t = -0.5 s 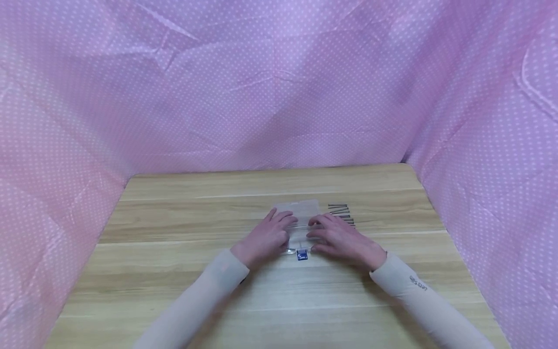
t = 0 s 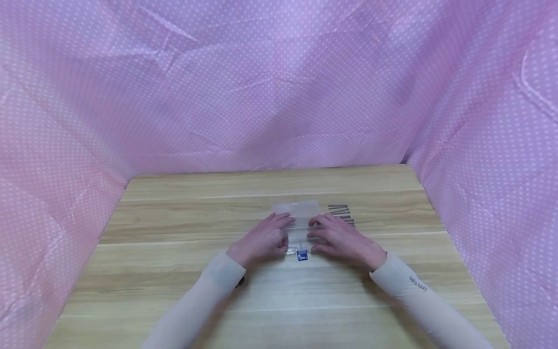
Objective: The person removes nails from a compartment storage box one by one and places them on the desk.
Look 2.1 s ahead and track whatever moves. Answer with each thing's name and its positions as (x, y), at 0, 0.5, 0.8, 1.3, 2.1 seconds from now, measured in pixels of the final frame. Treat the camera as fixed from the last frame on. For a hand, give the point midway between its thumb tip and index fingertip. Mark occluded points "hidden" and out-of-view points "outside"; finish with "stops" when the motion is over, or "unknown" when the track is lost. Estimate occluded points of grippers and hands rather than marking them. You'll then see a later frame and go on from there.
thin black nail: (290, 248) (292, 243) (286, 240) (270, 239) hidden
left hand: (281, 251) (282, 250) (278, 245) (262, 244) unknown

